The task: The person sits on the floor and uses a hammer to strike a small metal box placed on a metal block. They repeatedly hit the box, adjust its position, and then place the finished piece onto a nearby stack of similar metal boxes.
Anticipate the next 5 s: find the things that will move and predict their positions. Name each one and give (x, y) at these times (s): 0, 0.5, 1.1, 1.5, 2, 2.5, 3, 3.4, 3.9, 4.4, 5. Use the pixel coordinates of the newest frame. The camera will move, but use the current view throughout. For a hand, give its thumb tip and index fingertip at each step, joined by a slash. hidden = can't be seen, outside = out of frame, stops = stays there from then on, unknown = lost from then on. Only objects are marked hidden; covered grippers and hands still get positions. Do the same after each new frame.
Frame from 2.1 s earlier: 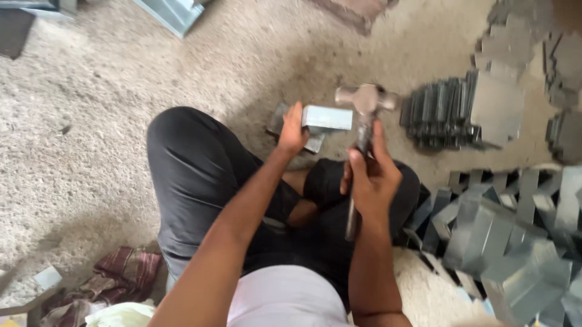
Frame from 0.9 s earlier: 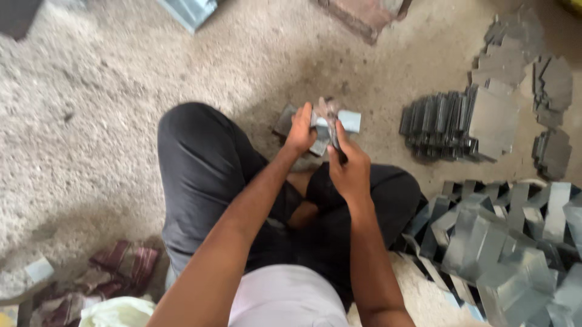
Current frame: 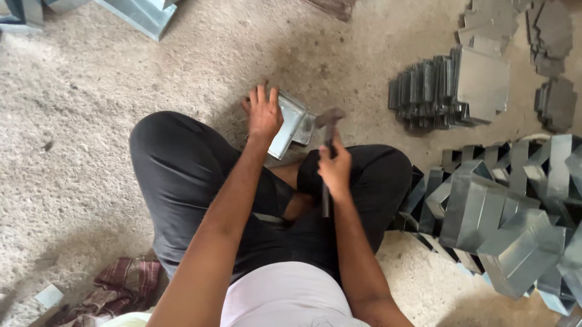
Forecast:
ball-peen hammer: (328, 147) (332, 132) (331, 149) (398, 151) (318, 144) (344, 150) (321, 149) (320, 149) (319, 129) (339, 142) (308, 151)
small sheet-metal box: (283, 124) (282, 123) (273, 115) (301, 106) (303, 111) (281, 103) (276, 117) (278, 131) (283, 135) (294, 103) (304, 111)
left hand: (274, 106)/(276, 91) (264, 113)/(260, 96) (294, 125)/(295, 116) (274, 113)/(274, 108) (276, 115)/(280, 122) (295, 111)/(290, 107) (290, 132)/(304, 115) (277, 112)/(284, 100) (282, 116)/(293, 104) (278, 117)/(274, 96) (284, 120)/(279, 100)
right hand: (322, 146)/(330, 130) (325, 138)/(336, 116) (326, 147)/(337, 128) (378, 166)/(412, 146) (312, 158)/(318, 132) (335, 158)/(349, 137) (312, 148)/(327, 130) (312, 149)/(325, 131) (314, 133)/(325, 112) (330, 146)/(348, 128) (306, 162)/(316, 140)

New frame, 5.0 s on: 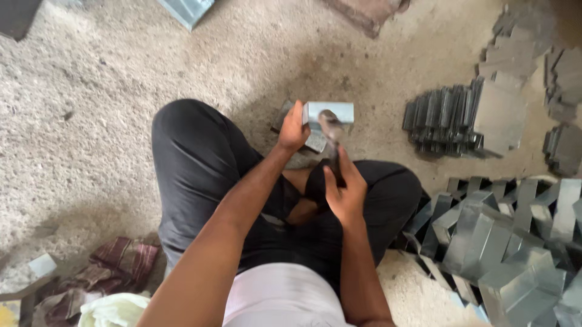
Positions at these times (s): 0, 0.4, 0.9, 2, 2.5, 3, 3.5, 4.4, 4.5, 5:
ball-peen hammer: (334, 156) (489, 193) (381, 133) (436, 153) (395, 122) (394, 124) (349, 131) (378, 142) (379, 146) (359, 148)
small sheet-metal box: (327, 115) (304, 120) (303, 116) (337, 117) (339, 119) (339, 120) (336, 116) (338, 116) (316, 117) (309, 121)
left hand: (305, 121)/(304, 101) (314, 117)/(318, 109) (315, 111)/(316, 110) (313, 125)/(314, 108) (316, 127)/(313, 105) (316, 125)/(314, 108) (314, 124)/(313, 108) (315, 123)/(318, 109) (316, 121)/(324, 111) (317, 120)/(324, 108)
right hand: (329, 166)/(344, 146) (444, 198)/(506, 196) (369, 144)/(387, 123) (401, 165)/(447, 146) (365, 148)/(394, 122) (366, 139)/(395, 109) (353, 142)/(370, 115) (370, 148)/(393, 130) (369, 153)/(393, 137) (356, 154)/(373, 135)

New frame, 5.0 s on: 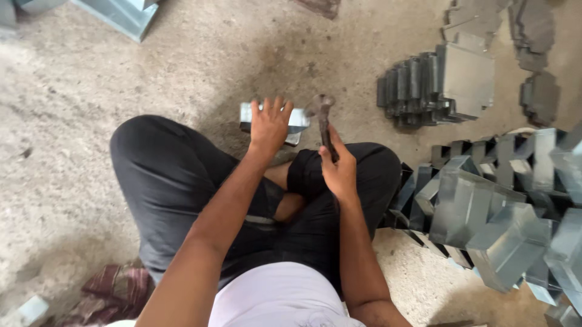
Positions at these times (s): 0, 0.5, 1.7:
ball-peen hammer: (326, 138) (332, 148) (314, 123)
small sheet-metal box: (275, 118) (274, 111) (308, 110)
right hand: (325, 145)/(338, 123) (322, 155)/(341, 132) (310, 144)/(315, 118)

